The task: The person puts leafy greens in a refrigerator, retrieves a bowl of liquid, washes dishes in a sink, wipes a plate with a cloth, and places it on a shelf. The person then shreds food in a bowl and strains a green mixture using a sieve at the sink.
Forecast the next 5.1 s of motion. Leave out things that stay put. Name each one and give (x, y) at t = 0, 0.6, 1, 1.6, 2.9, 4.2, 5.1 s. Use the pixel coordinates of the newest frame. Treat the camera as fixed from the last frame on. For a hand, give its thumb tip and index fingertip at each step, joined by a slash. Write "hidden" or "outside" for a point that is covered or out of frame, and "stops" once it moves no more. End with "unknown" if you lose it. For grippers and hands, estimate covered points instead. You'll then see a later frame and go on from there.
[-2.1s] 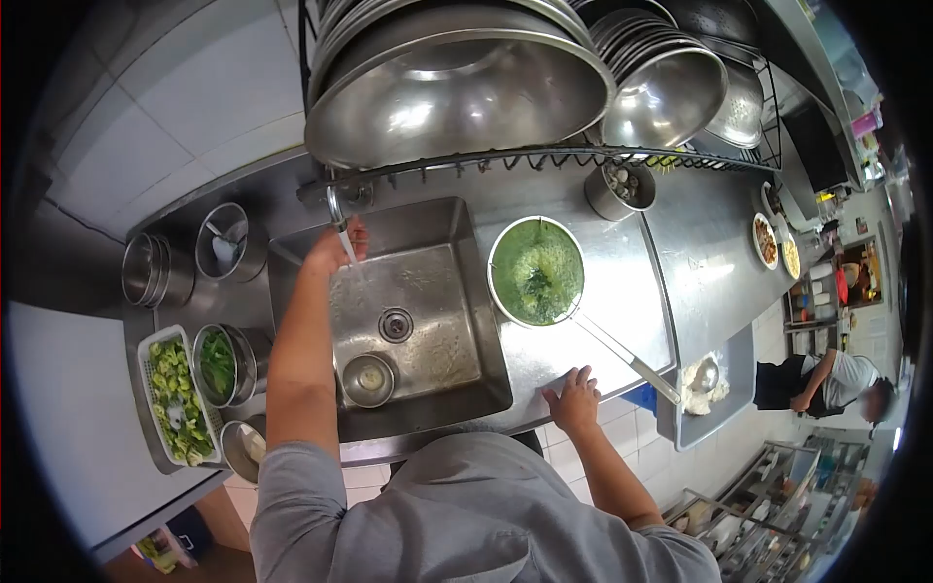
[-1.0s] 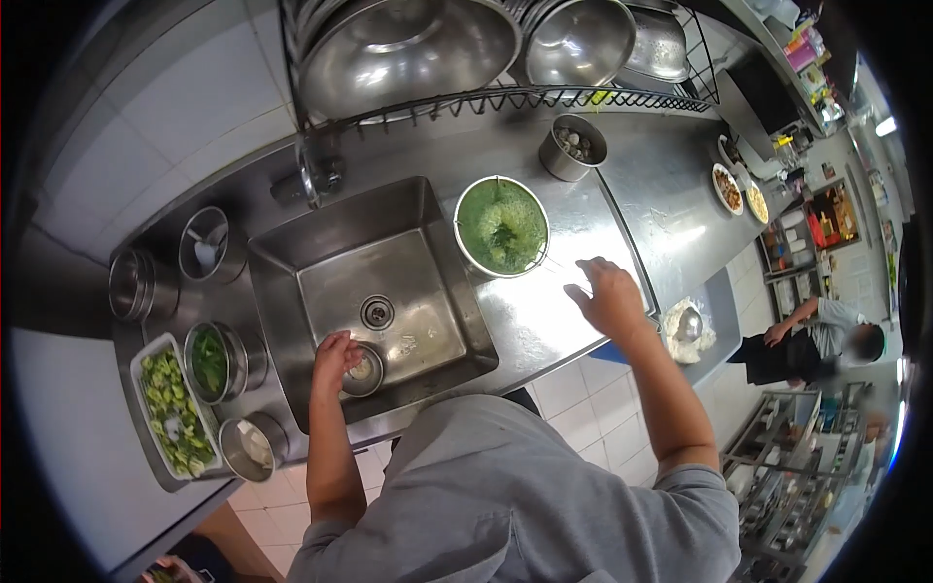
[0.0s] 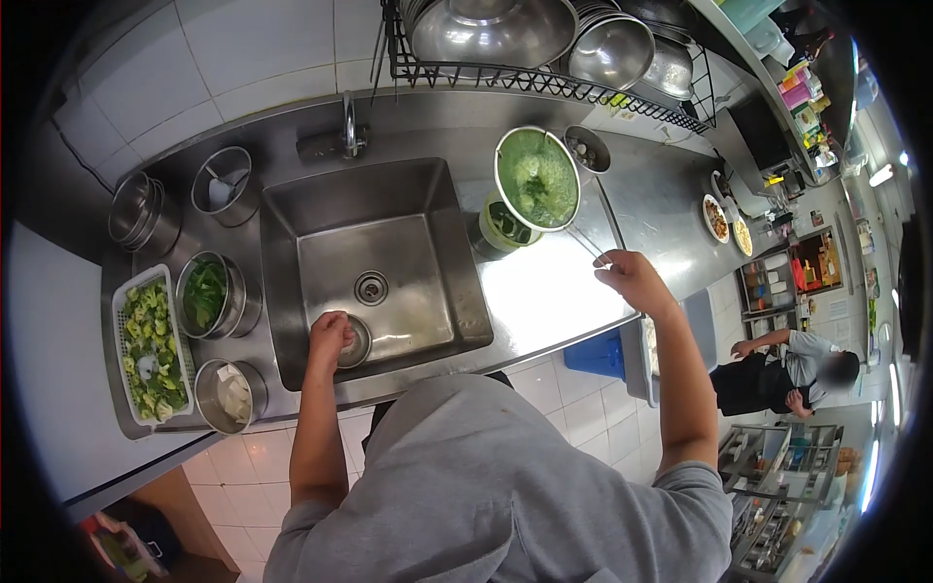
long-handled mesh sieve: (538, 181) (523, 199) (524, 201) (524, 207) (522, 208) (389, 254) (374, 257)
left hand: (343, 314)/(346, 314) (342, 321)/(344, 322) (355, 320)/(358, 321) (356, 321)/(358, 324) (362, 324)/(364, 324) (365, 147)/(359, 136) (354, 224)/(356, 224)
right hand: (600, 275)/(601, 270) (573, 283)/(574, 276) (577, 280)/(578, 269) (576, 282)/(577, 269) (570, 286)/(571, 271) (444, 290)/(437, 280) (408, 276)/(407, 271)

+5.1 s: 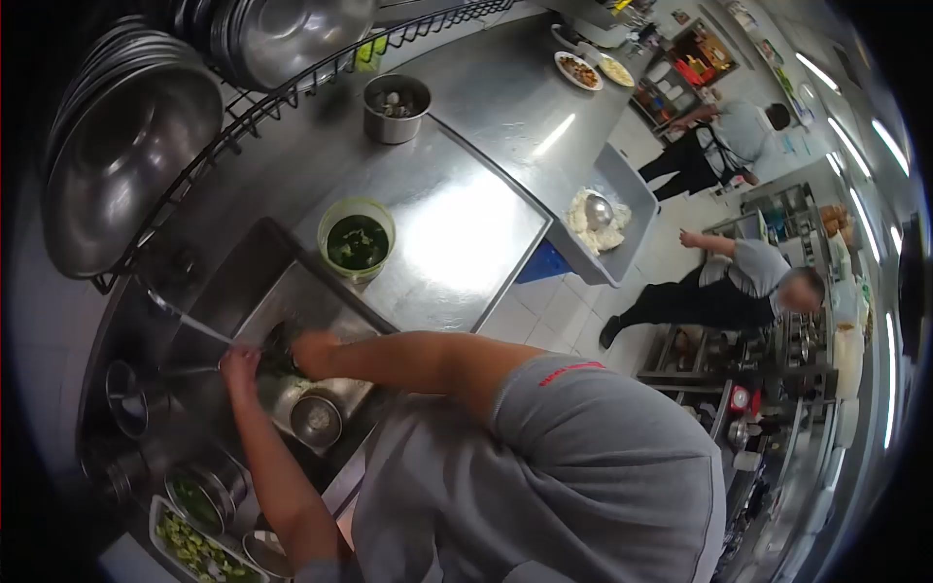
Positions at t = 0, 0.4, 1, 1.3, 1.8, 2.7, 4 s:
long-handled mesh sieve: (277, 350) (262, 351) (248, 370) (235, 376) (220, 393) (226, 395) (342, 400)
left hand: (239, 340)/(242, 336) (235, 348)/(240, 346) (225, 352)/(232, 350) (204, 376)/(211, 368) (229, 407)/(233, 404) (259, 421)/(264, 418) (287, 418)/(291, 416)
right hand: (310, 360)/(306, 354) (311, 350)/(302, 346) (300, 362)/(284, 354) (294, 367)/(275, 360) (292, 373)/(275, 362) (293, 376)/(280, 362) (416, 379)/(396, 369)

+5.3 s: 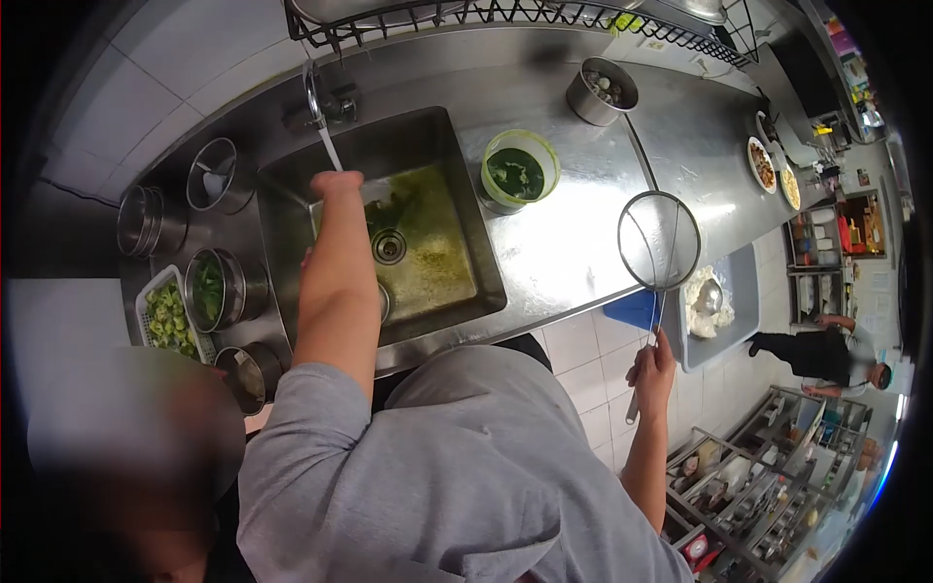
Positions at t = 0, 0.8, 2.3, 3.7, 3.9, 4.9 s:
long-handled mesh sieve: (659, 242) (645, 204) (637, 179) (632, 166) stops
left hand: (355, 178)/(333, 180) (347, 156)/(358, 167) (346, 161)/(359, 164) (400, 260)/(405, 272) (329, 192)/(337, 187) (315, 183)/(325, 182)
right hand: (650, 348)/(654, 327) (651, 300)/(653, 282) (668, 273)/(666, 255) (569, 289)/(582, 265) (567, 290)/(575, 264) (548, 298)/(566, 259)

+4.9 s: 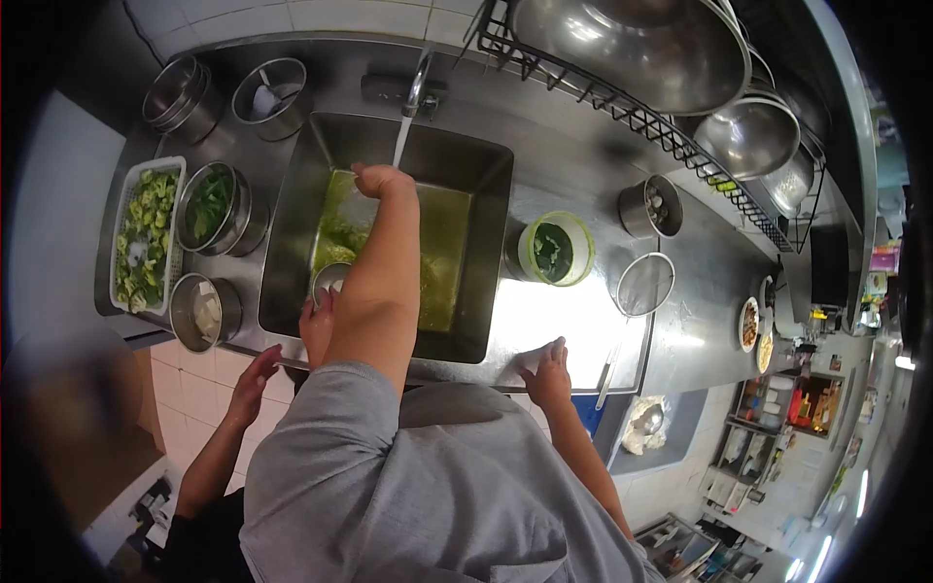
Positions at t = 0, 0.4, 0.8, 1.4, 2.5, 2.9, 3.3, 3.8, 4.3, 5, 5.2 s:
long-handled mesh sieve: (644, 286) (644, 286) (644, 286) (644, 286) (644, 286) (644, 286) (644, 286) (675, 284) (661, 334) (661, 439) (622, 504)
plastic pitcher of green juice: (554, 249) (554, 249) (554, 249) (554, 249) (554, 249) (554, 249) (554, 257) (562, 278) (598, 304) (650, 411) (650, 464)
left hand: (362, 159)/(370, 161) (367, 167)/(377, 165) (384, 165)/(395, 163) (370, 194)/(382, 190) (446, 223)/(443, 232) (528, 231)/(522, 234) (545, 250)/(530, 240) (552, 278)/(542, 262) (588, 298)/(582, 295) (653, 412)/(648, 407) (653, 470)/(650, 464)
right hand: (523, 372)/(554, 344) (523, 371)/(554, 343) (524, 373)/(555, 343) (526, 370)/(557, 342) (544, 368)/(561, 353) (571, 396)/(586, 377) (614, 410)/(634, 402) (636, 426)/(632, 425) (616, 453)/(618, 450) (591, 530)/(583, 529) (558, 561)/(549, 559)

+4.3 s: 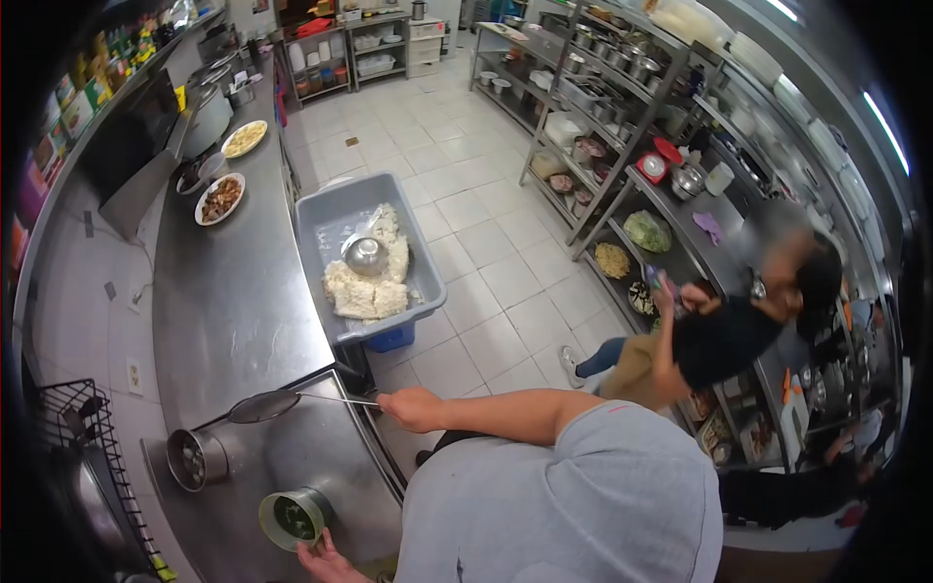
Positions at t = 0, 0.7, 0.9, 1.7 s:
long-handled mesh sieve: (265, 407) (357, 311) (464, 259) (516, 199)
plastic pitcher of green juice: (294, 517) (327, 431) (383, 353) (461, 170)
left hand: (299, 549)/(300, 538) (322, 462)/(323, 455) (380, 378)/(378, 371) (453, 170)/(451, 169)
right hand: (394, 411)/(391, 406) (505, 342)/(508, 344) (567, 306)/(570, 314) (565, 231)/(567, 241)

